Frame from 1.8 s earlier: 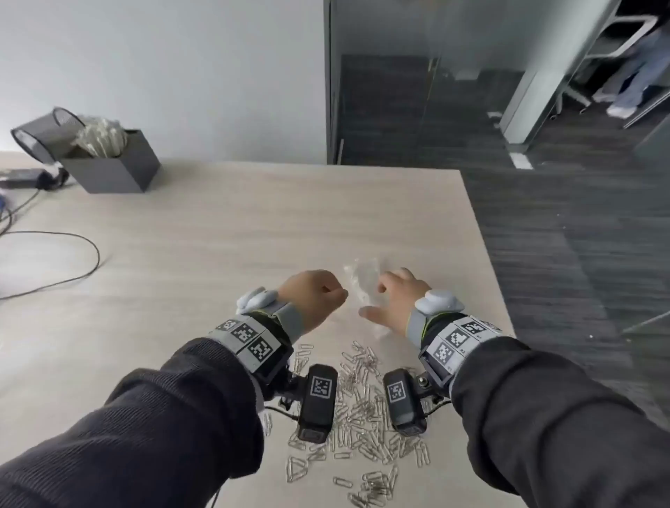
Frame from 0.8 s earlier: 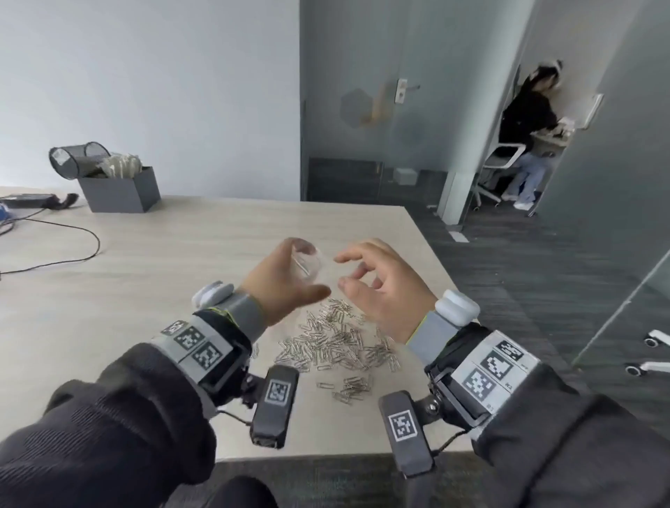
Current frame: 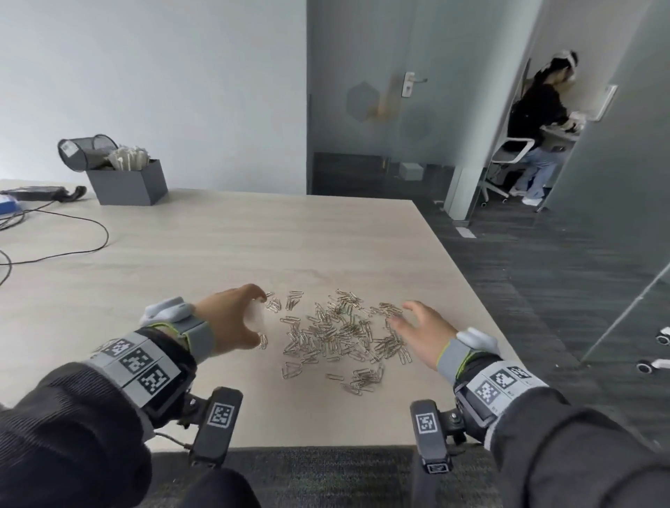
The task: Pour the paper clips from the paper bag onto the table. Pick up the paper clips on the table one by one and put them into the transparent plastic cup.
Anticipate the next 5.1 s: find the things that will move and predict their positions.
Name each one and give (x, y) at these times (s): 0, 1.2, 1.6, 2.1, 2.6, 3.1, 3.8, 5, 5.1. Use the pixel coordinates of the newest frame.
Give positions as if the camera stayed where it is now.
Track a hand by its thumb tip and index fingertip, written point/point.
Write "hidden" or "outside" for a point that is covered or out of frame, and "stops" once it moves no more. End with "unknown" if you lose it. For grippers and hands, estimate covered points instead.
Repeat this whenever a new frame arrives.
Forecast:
clear plastic bag: (254, 316) (291, 330) stops
pile of metal paper clips: (335, 335) (329, 329) (325, 325) (285, 320) (285, 320) (296, 316) (319, 328) (347, 342) (351, 342)
left hand: (261, 337)/(264, 296) (316, 334)/(298, 312) stops
right hand: (389, 315)/(399, 303) (349, 354)/(353, 322) (361, 329)/(355, 327) (304, 325)/(299, 324) (362, 294)/(362, 282) (335, 338)/(329, 302) (353, 327)/(347, 324) (370, 331)/(372, 317) (384, 350)/(384, 328)

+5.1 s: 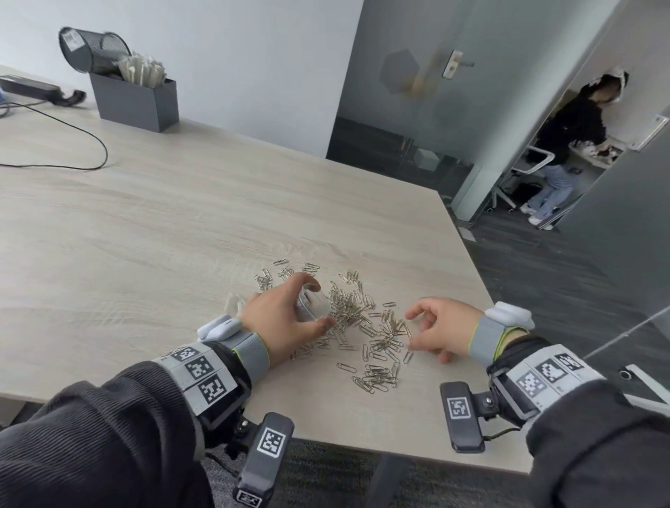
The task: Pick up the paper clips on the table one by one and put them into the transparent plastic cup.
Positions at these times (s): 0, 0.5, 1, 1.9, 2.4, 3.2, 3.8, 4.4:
pile of metal paper clips: (366, 328) (357, 322) (353, 321) (353, 324) (352, 344) (349, 314) (346, 315) (363, 336)
right hand: (403, 346)/(405, 320) (382, 310)/(380, 305) (360, 327)/(372, 295) (370, 309)/(366, 306) (314, 299)/(311, 294) (351, 287)/(346, 269) (329, 319)/(319, 283) (353, 341)/(344, 320)

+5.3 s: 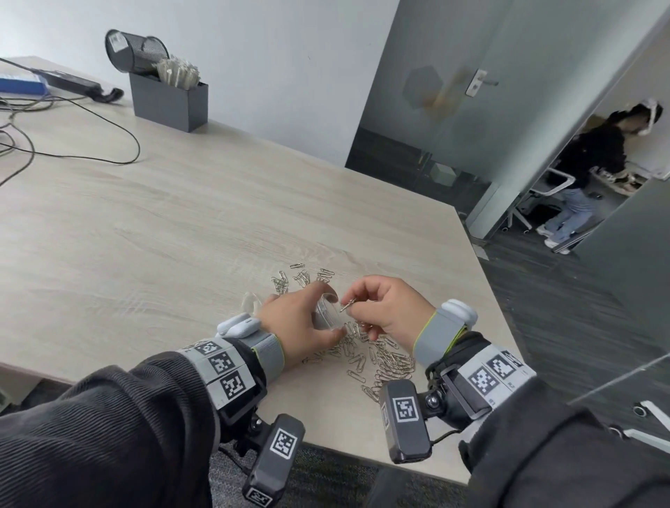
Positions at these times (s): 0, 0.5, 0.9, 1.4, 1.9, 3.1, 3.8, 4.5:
pile of metal paper clips: (372, 354) (372, 354) (372, 354) (365, 349) (370, 345) (366, 342) (357, 349) (366, 344)
right hand: (348, 310)/(343, 305) (338, 295)/(328, 289) (392, 342)/(405, 335) (368, 368)/(381, 359) (397, 333)/(405, 322) (388, 339)/(384, 338) (332, 315)/(328, 310) (402, 375)/(401, 373)

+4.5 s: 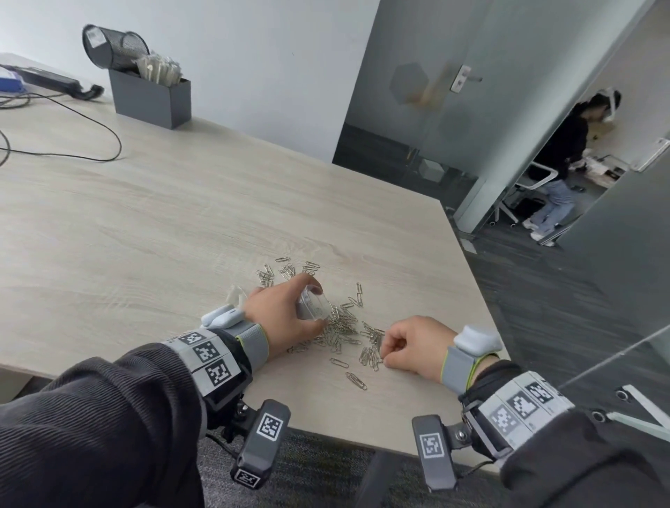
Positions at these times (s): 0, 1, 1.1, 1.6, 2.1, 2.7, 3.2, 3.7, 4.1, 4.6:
clear plastic bag: (311, 305) (311, 305) (310, 304) (311, 305) (312, 305) (311, 304) (308, 303) (306, 302) (303, 296) (216, 264)
pile of metal paper clips: (351, 333) (339, 324) (342, 323) (342, 324) (345, 321) (340, 319) (321, 328) stops
left hand: (327, 314)/(319, 288) (328, 314)/(318, 288) (329, 313)/(319, 287) (329, 313)/(319, 287) (327, 315)/(318, 287) (326, 313)/(318, 285) (328, 312)/(309, 290) (327, 314)/(315, 285) (328, 312)/(316, 285) (253, 270)/(242, 255)
right hand: (386, 362)/(385, 360) (340, 345)/(338, 298) (340, 342)/(334, 307) (347, 328)/(341, 320) (357, 326)/(350, 320) (351, 307)/(348, 302) (317, 293)/(315, 287) (316, 300)/(310, 292) (389, 313)/(381, 298) (347, 313)/(359, 290)

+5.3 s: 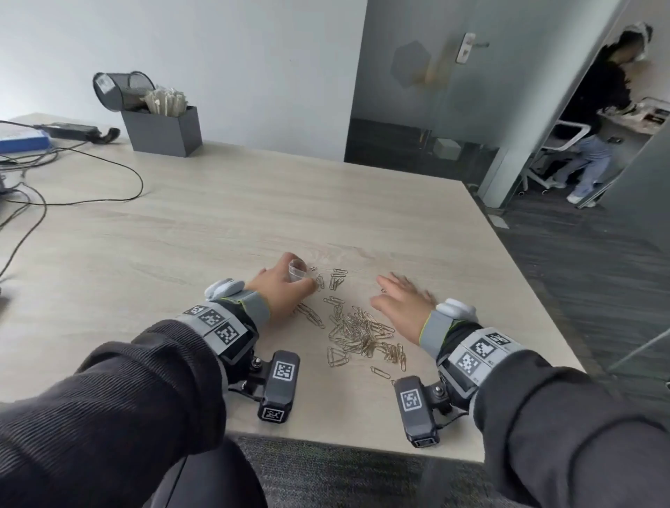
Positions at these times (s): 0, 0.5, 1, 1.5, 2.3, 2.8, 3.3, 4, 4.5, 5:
clear plastic bag: (296, 272) (313, 273) (319, 289) (354, 315) (266, 263) (313, 287) (326, 307) (333, 312) (339, 315) (324, 305)
pile of metal paper clips: (354, 330) (355, 315) (364, 324) (394, 358) (376, 355) (374, 354) (371, 344) stops
left hand: (314, 278)/(307, 270) (325, 278)/(335, 276) (328, 297)/(328, 298) (370, 328)/(367, 321) (278, 206)/(275, 197) (325, 308)/(328, 277) (351, 323)/(341, 290) (351, 326)/(348, 296) (353, 327)/(348, 295) (345, 317)/(338, 289)
right hand: (373, 297)/(375, 274) (377, 268)/(360, 262) (353, 293)/(341, 298) (384, 318)/(390, 338) (425, 291)/(387, 295) (389, 374)/(390, 321) (373, 367)/(377, 314) (396, 338)/(389, 335) (360, 307)/(358, 303) (364, 305)/(365, 298)

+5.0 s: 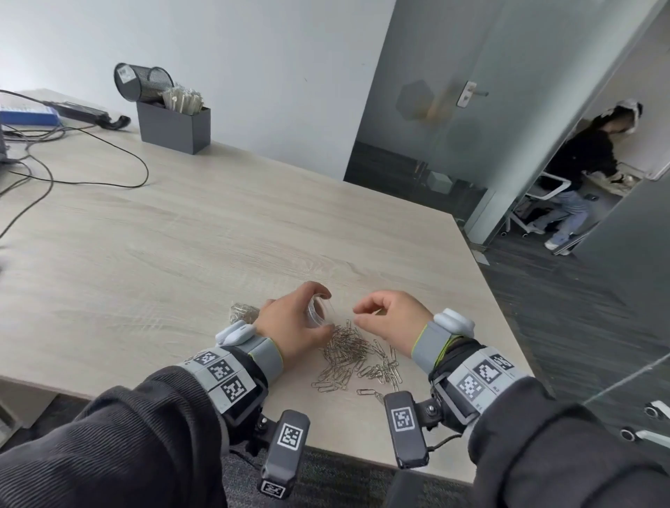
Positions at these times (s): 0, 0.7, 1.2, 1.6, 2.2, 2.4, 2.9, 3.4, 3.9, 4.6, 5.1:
pile of metal paper clips: (354, 358) (357, 354) (369, 360) (354, 362) (354, 362) (354, 362) (363, 365) (341, 353) (357, 360) (373, 366) (375, 370)
left hand: (334, 326)/(330, 299) (328, 322)/(326, 297) (330, 325)/(329, 300) (331, 327)/(329, 302) (330, 323)/(326, 289) (332, 322)/(325, 287) (331, 322)/(325, 289) (326, 317)/(322, 287) (326, 317)/(322, 289) (325, 319)/(323, 293) (327, 321)/(325, 295)
right hand: (353, 318)/(354, 311) (349, 363)/(337, 342) (370, 351)/(357, 343) (366, 328)/(362, 322) (321, 307)/(319, 295) (320, 301)/(321, 291) (362, 332)/(356, 326) (321, 365)/(321, 338) (342, 365)/(338, 367) (360, 377)/(360, 374) (374, 380)/(390, 374)

